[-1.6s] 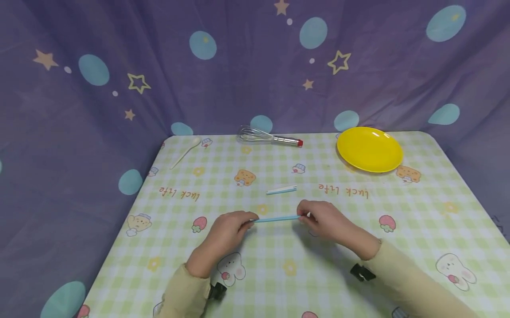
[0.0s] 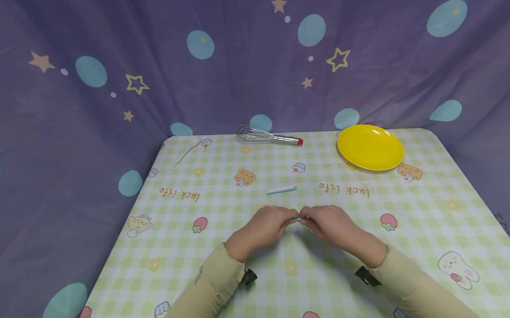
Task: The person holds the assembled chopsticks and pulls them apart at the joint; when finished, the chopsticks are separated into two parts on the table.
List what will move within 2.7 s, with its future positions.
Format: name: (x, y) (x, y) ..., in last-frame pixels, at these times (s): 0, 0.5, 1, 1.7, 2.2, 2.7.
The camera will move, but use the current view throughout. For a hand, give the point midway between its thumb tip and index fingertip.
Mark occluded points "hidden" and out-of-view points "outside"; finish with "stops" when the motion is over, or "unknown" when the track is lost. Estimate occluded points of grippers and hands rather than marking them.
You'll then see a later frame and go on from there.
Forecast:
light blue chopstick tip half: (296, 220) (297, 219) (287, 204) (288, 197) (288, 192) (287, 192)
light blue chopstick handle half: (302, 220) (303, 220) (314, 207) (310, 211) (308, 214) (307, 215)
left hand: (292, 221) (289, 218) (278, 205) (277, 192) stops
right hand: (295, 222) (296, 222) (309, 210) (306, 211) (304, 214) (304, 215)

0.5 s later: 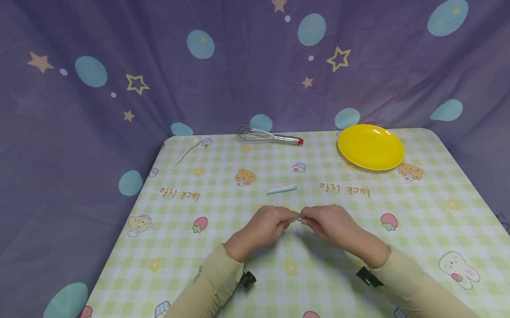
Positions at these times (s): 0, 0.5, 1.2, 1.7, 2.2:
light blue chopstick tip half: (297, 219) (287, 204) (288, 196) (289, 191) (288, 192)
light blue chopstick handle half: (303, 220) (314, 207) (310, 210) (308, 214) (307, 215)
left hand: (290, 218) (278, 205) (277, 192) stops
right hand: (296, 221) (309, 209) (306, 211) (304, 214) (305, 215)

